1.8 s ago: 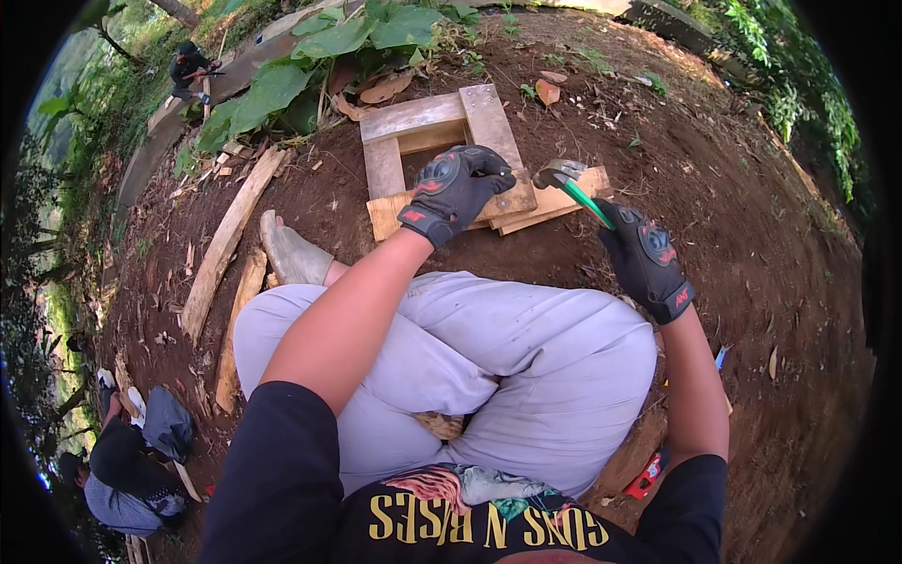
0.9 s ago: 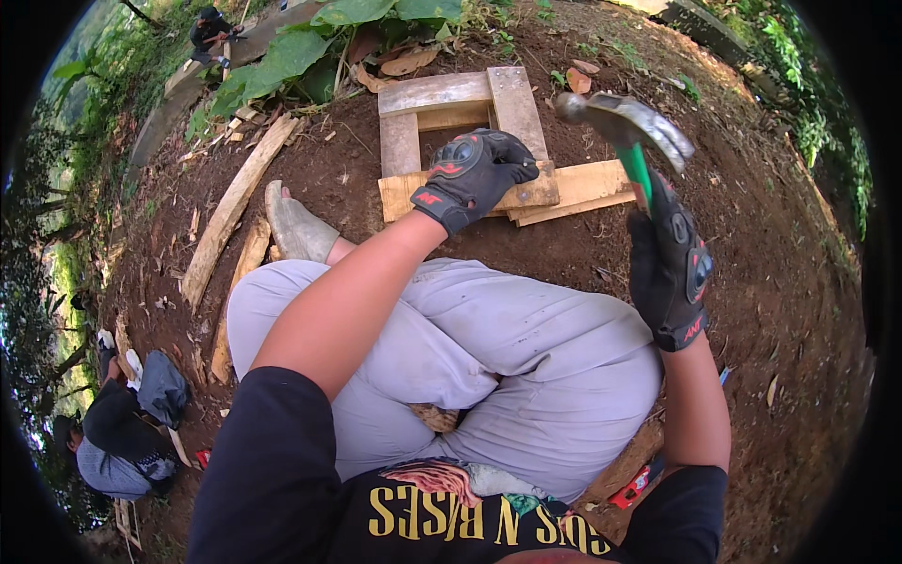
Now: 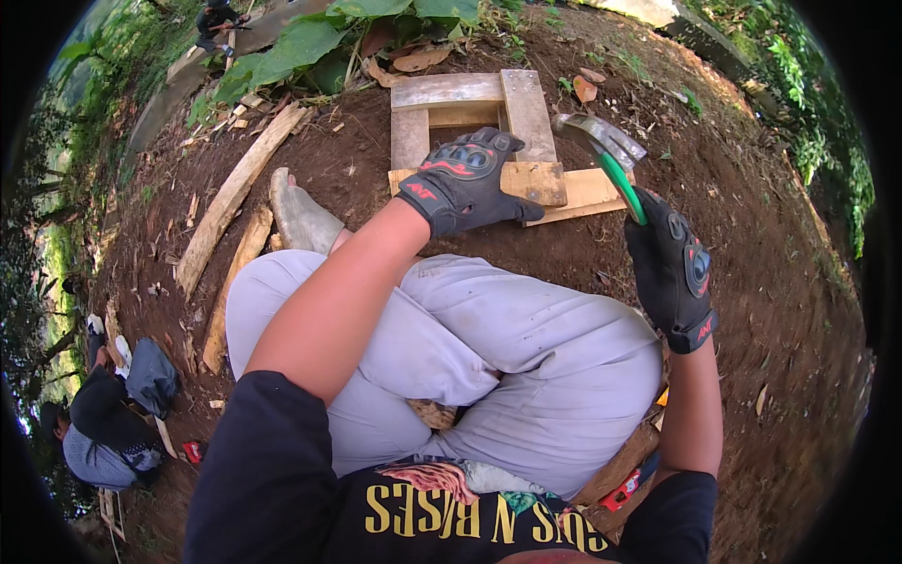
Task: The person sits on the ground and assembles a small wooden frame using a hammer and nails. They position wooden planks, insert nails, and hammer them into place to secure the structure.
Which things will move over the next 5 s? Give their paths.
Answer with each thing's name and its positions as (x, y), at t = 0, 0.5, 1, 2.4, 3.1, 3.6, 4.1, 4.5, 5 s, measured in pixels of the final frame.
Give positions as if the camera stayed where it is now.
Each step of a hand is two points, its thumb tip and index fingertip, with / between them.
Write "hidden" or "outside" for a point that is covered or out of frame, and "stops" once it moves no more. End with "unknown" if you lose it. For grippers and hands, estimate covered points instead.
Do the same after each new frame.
green-handled claw hammer: (617, 176) (585, 188) (630, 169) (603, 183) (589, 198) (727, 193) (605, 161) (734, 144) (593, 171)
left hand: (527, 211)/(508, 143) (544, 178)/(517, 168) (543, 175)/(516, 165) (480, 189)/(484, 164) (480, 188)/(485, 165) (478, 190)/(480, 168) (479, 187)/(483, 166) (476, 192)/(481, 167) (484, 191)/(486, 167)
right hand: (637, 233)/(633, 198) (622, 235)/(616, 202) (636, 226)/(637, 188) (628, 230)/(629, 220) (623, 234)/(625, 227) (645, 216)/(648, 205) (631, 218)/(642, 217) (658, 209)/(660, 208) (624, 218)/(635, 222)

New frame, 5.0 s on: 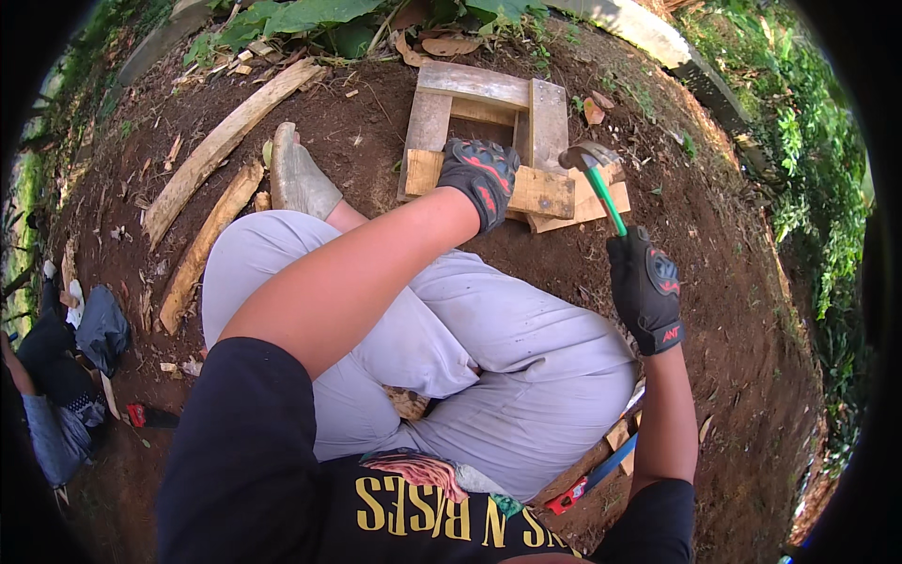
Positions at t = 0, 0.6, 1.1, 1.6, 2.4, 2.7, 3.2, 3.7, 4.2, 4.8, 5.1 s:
green-handled claw hammer: (603, 193) (598, 210) (698, 159) (729, 246) (594, 209) (621, 216) (646, 244) hidden hidden hidden hidden
short wooden plank: (588, 190) (588, 190) (588, 190) (588, 190) (588, 190) (588, 190) (588, 190) (588, 190) (588, 190) (595, 190) (619, 222)
left hand: (493, 185)/(500, 163) (497, 182)/(507, 162) (482, 178)/(493, 153) (487, 186)/(500, 160) (488, 185)/(495, 163) (485, 183)/(495, 162) (484, 192)/(494, 162) (525, 214)/(525, 164) (528, 207)/(528, 168) (524, 207)/(518, 156) (514, 215)/(513, 164)
right hand: (623, 243)/(630, 247) (608, 256)/(615, 264) (676, 231)/(676, 232) (654, 267)/(654, 275) (605, 259)/(614, 264) (620, 264)/(627, 266) (648, 290)/(654, 293) (543, 450)/(555, 443) (647, 188)/(638, 209) (571, 170)/(583, 168) (592, 200)/(594, 184)

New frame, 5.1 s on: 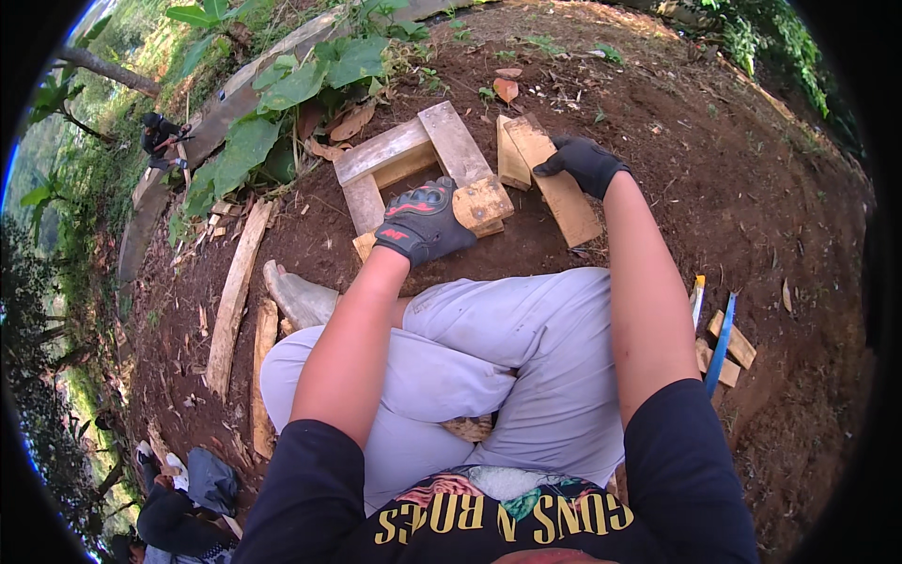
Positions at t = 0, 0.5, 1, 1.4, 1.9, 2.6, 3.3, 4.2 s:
square wooden frame: (420, 180) (417, 183) (412, 181) (403, 184) (410, 176) (413, 179) (442, 177) (390, 186)
short wooden plank: (554, 180) (549, 176) (549, 176) (549, 176) (549, 176) (549, 176) (627, 207) hidden
short wooden plank: (510, 155) (502, 122) (504, 107) (501, 100) (498, 93) (523, 73) (673, 190) (693, 423)
left hand: (471, 233)/(448, 193) (472, 235)/(455, 203) (475, 232)/(452, 200) (470, 231)/(449, 202) (470, 239)/(455, 205) (471, 240)/(455, 206) (472, 243)/(447, 192) (420, 185)/(372, 195)
right hand: (537, 172)/(535, 155) (498, 127)/(524, 111) (519, 130)/(539, 123) (502, 138)/(511, 122) (507, 110)/(508, 101) (558, 104)/(557, 62) (607, 219)/(626, 170) (653, 396)/(689, 390)

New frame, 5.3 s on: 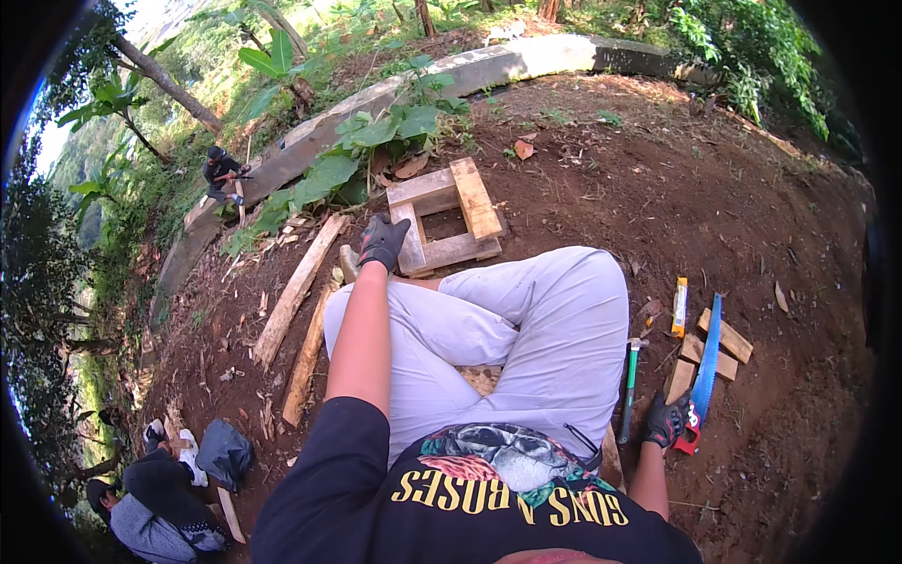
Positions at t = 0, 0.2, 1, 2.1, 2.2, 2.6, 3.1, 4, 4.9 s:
short wooden plank: hidden hidden hidden hidden hidden hidden (666, 393) (665, 255) (426, 204)
short wooden plank: (678, 388) (678, 386) (677, 384) (596, 226) (505, 204) (352, 219) (383, 222) (413, 221) (410, 220)
left hand: (407, 226)/(382, 222) (413, 234)/(389, 223) (420, 240)/(404, 227) (510, 254)/(510, 252) (497, 238)/(500, 238) (390, 226)/(383, 230) (386, 240)/(383, 230) (407, 242)/(406, 237) (411, 230)/(395, 229)
right hand: (662, 394)/(692, 391) (662, 392)/(695, 388) (660, 391)/(692, 388) (590, 262)/(608, 270) (511, 240)/(536, 240) (509, 270)/(528, 234) (670, 372)/(694, 376) (669, 258)/(682, 246) (428, 216)/(438, 195)

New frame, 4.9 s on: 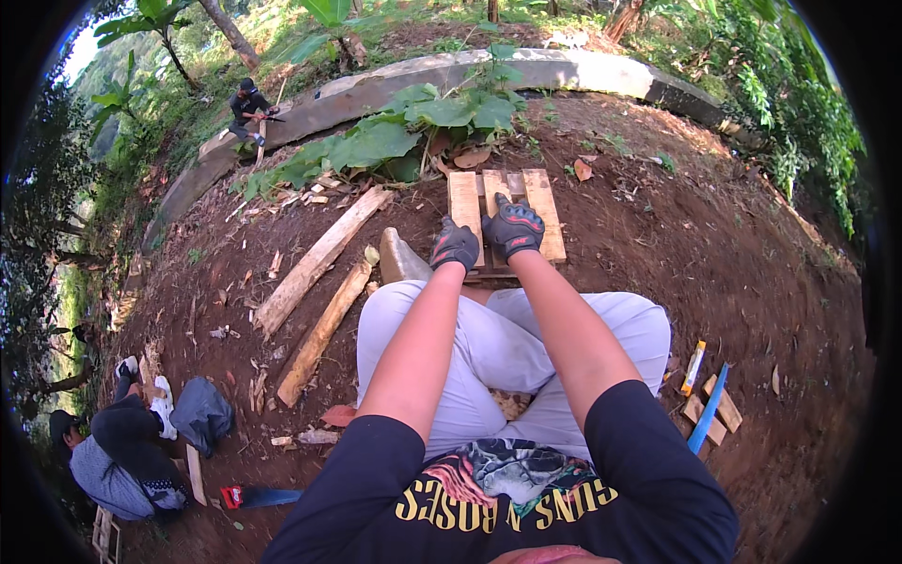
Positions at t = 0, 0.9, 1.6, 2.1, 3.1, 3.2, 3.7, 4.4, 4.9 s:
short wooden plank: (498, 209) (500, 210) (501, 212) (502, 211) (728, 424) (710, 459) (685, 504) stops
short wooden plank: (465, 216) (449, 216) (458, 218) (460, 218) (440, 193) (422, 187) (512, 224) (515, 236) (513, 239)
left hand: (466, 227)/(446, 219) (446, 222)/(434, 220) (457, 226)/(445, 224) (459, 225)/(447, 223) (434, 183)/(440, 198) (433, 183)/(437, 193) (481, 242)/(477, 217) (487, 251)/(488, 224) (487, 252)/(485, 226)
right hand: (487, 218)/(501, 198) (491, 207)/(492, 204) (483, 218)/(497, 198) (484, 219)/(498, 199) (714, 418)/(726, 422) (697, 460)/(706, 468) (686, 409)/(700, 404) (634, 339)/(666, 329) (633, 340)/(665, 329)

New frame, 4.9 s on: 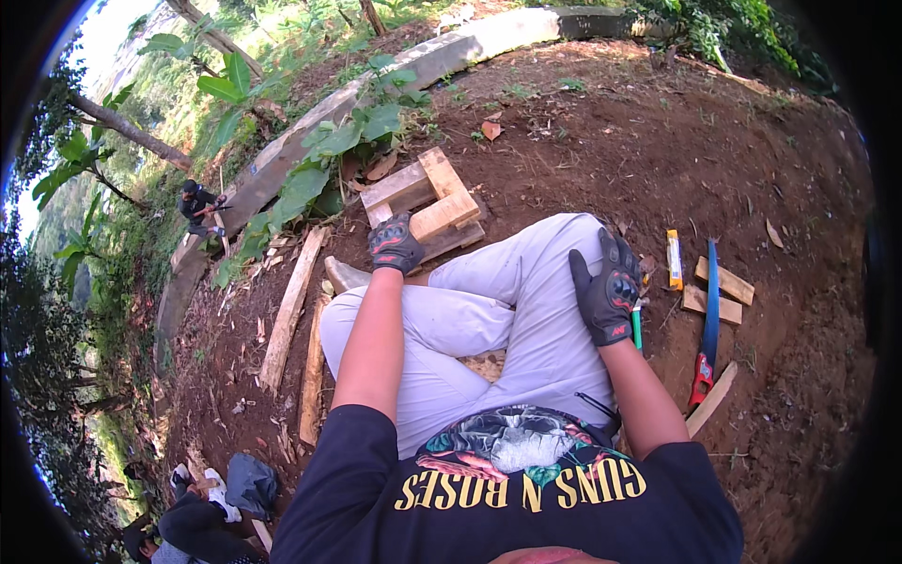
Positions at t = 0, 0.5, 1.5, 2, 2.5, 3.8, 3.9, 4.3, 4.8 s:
short wooden plank: (437, 219) (427, 219) (422, 222) (420, 221) (417, 226) (424, 223) (424, 222) (439, 223) (445, 219)
short wooden plank: (724, 281) (724, 281) (724, 281) (724, 281) (718, 282) (732, 271) (728, 265) (694, 229) (546, 178)
blue hand saw with red handle: (709, 327) (709, 327) (709, 319) (688, 311) stops
left hand: (418, 241)/(408, 219) (411, 240)/(402, 219) (404, 249)/(398, 222) (405, 249)/(399, 222) (401, 253)/(395, 226) (407, 249)/(400, 222) (408, 248)/(400, 223) (415, 243)/(408, 227) (418, 239)/(412, 216)
right hand: (576, 256)/(607, 231) (584, 255)/(609, 236) (707, 316)/(715, 294) (714, 304)/(718, 292) (714, 294)/(722, 278) (755, 266)/(749, 255) (753, 264)/(746, 253) (713, 221)/(704, 210) (562, 151)/(564, 160)

